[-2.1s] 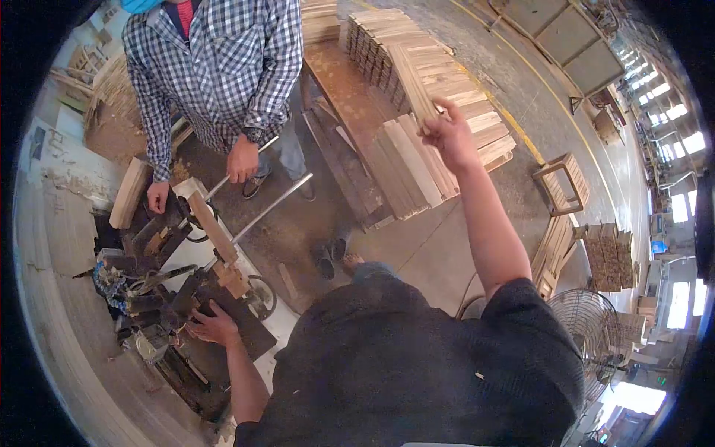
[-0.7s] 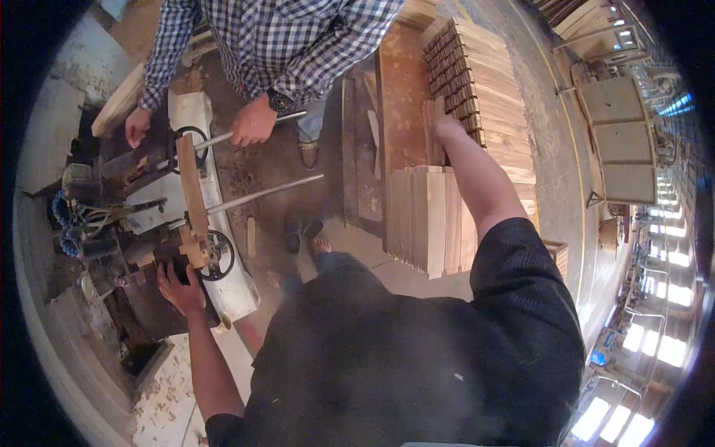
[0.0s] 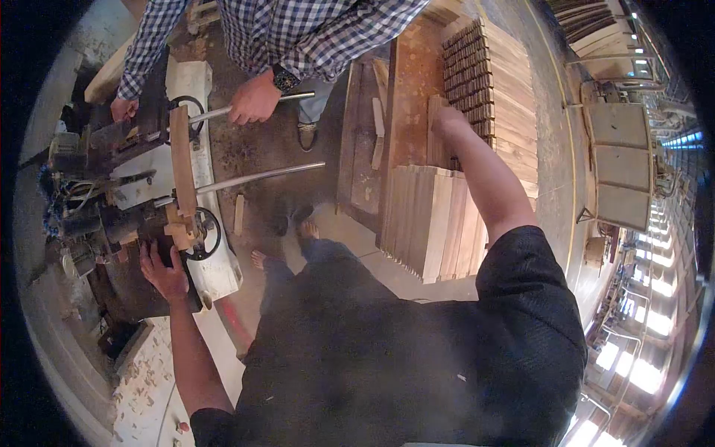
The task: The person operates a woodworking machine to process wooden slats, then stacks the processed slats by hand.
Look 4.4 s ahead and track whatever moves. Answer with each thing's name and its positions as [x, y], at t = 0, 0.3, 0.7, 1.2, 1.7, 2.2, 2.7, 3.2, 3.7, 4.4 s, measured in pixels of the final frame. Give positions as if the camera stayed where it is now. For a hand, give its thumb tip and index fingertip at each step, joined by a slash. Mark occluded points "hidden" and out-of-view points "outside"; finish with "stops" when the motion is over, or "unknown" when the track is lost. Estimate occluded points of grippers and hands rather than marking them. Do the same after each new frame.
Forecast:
right hand: [433, 127]/[440, 118] [426, 124]/[431, 120] [437, 126]/[438, 128] [434, 115]/[438, 116] [426, 95]/[426, 95] [414, 81]/[405, 85] [268, 186]/[279, 172] [259, 183]/[269, 168] [258, 182]/[266, 166] [261, 181]/[271, 163]

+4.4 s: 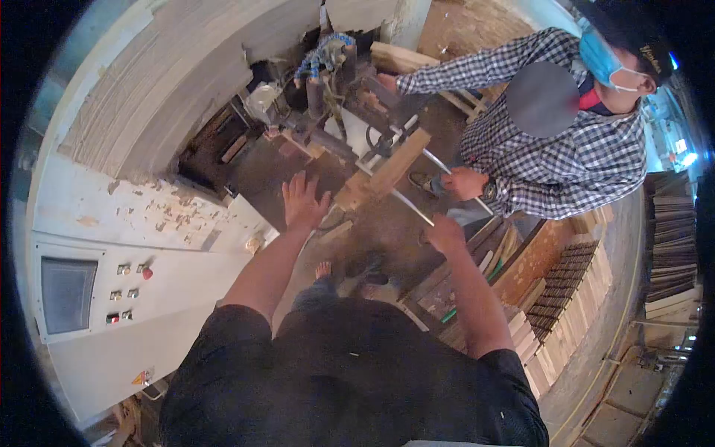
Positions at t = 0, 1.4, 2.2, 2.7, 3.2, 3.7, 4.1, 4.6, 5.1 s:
wooden slat: [299, 144] hidden [301, 145] [275, 177] [273, 189] stops
wooden slat: [399, 162] [399, 162] [399, 162] [399, 162] [402, 158] [301, 160] [287, 146] [299, 146] [298, 147]
left hand: [327, 194]/[314, 177] [325, 162]/[320, 150] [316, 160]/[316, 147] [299, 200]/[304, 183] [398, 173]/[396, 158] [297, 180]/[294, 171] [284, 142]/[281, 142] [302, 146]/[293, 147] [305, 149]/[301, 148]
right hand: [426, 228]/[436, 225] [439, 240]/[448, 235] stops

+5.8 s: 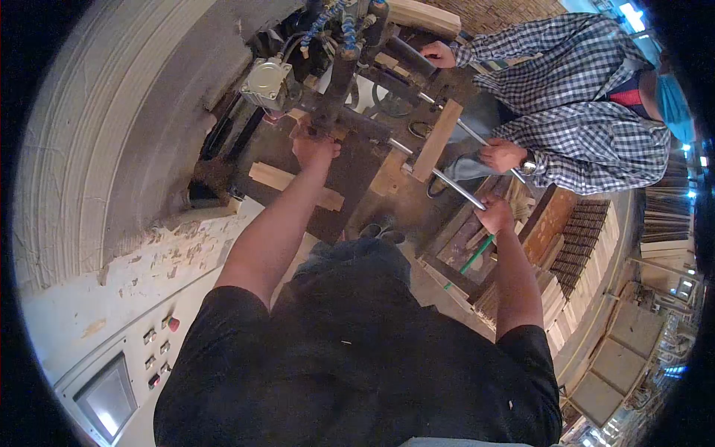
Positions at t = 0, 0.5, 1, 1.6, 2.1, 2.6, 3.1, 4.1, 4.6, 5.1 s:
wooden slat: [315, 125] [316, 123] [314, 127] [306, 127] [301, 125] [306, 123] [302, 124] [334, 195] [330, 193] [326, 191]
wooden slat: [392, 65] [392, 65] [392, 65] [392, 65] [392, 65] [392, 65] [392, 65] [392, 65] [434, 128] [382, 141]
left hand: [322, 127]/[318, 121] [324, 127]/[318, 121] [337, 126]/[324, 117] [319, 125]/[317, 128] [309, 126]/[310, 126] [311, 122]/[315, 128] [312, 128]/[310, 122] [367, 200]/[367, 186] [444, 159]/[435, 135] [386, 175]/[383, 163]

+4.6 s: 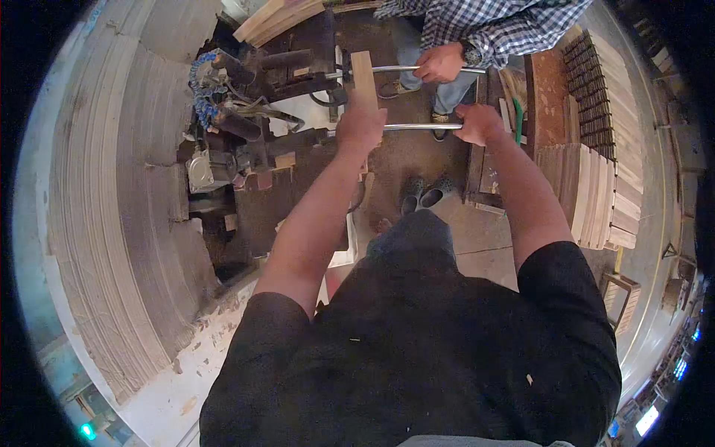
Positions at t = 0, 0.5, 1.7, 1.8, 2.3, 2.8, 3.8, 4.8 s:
wooden slat: [291, 223] [291, 223] [319, 212] [321, 217] [338, 221] [343, 217] [321, 231] [317, 213]
wooden slat: [304, 214] [300, 215] [308, 210] [312, 220] [324, 230] [327, 227] [293, 251] [272, 271]
wooden slat: [364, 92] [327, 139] [270, 163] [270, 163] [270, 163] [270, 163] [274, 161] [290, 192]
left hand: [381, 114]/[359, 100] [337, 168]/[329, 160] [298, 221]/[289, 206] [300, 227]/[290, 213] [306, 229]/[301, 215] [305, 226]/[304, 214] [287, 256]/[273, 244] [308, 277]/[305, 273]
right hand: [457, 133]/[463, 116] [455, 131]/[461, 115] [465, 124]/[473, 119] [462, 127]/[472, 121] [466, 128]/[473, 123] [467, 123]/[474, 116] [292, 180]/[291, 158] [311, 202]/[314, 184]

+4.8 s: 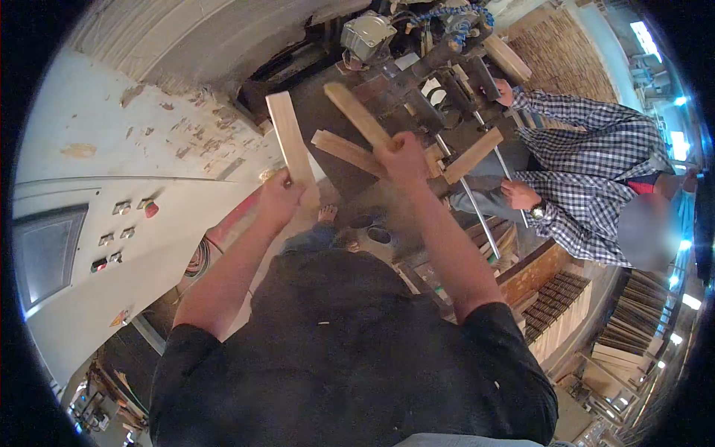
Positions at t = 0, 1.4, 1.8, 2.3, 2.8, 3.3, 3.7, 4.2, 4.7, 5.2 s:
wooden slat: [292, 145] [381, 90] [370, 90] [361, 78] [382, 91] [371, 84] [362, 81] [364, 84] [368, 91] [362, 87]
wooden slat: [363, 121] [356, 154] stops
left hand: [303, 184]/[302, 178] [392, 100]/[370, 90] [385, 96]/[368, 85] [373, 93]/[356, 87] [391, 102]/[369, 96] [382, 95]/[360, 87] [375, 87]/[351, 83] [380, 90]/[361, 84] stops
right hand: [380, 149]/[394, 143] [481, 237]/[491, 236] [477, 233]/[483, 233] [478, 236]/[478, 235] [477, 234]/[478, 231] [480, 240]/[481, 236] [475, 233]/[479, 231] [479, 235]/[481, 233] stops

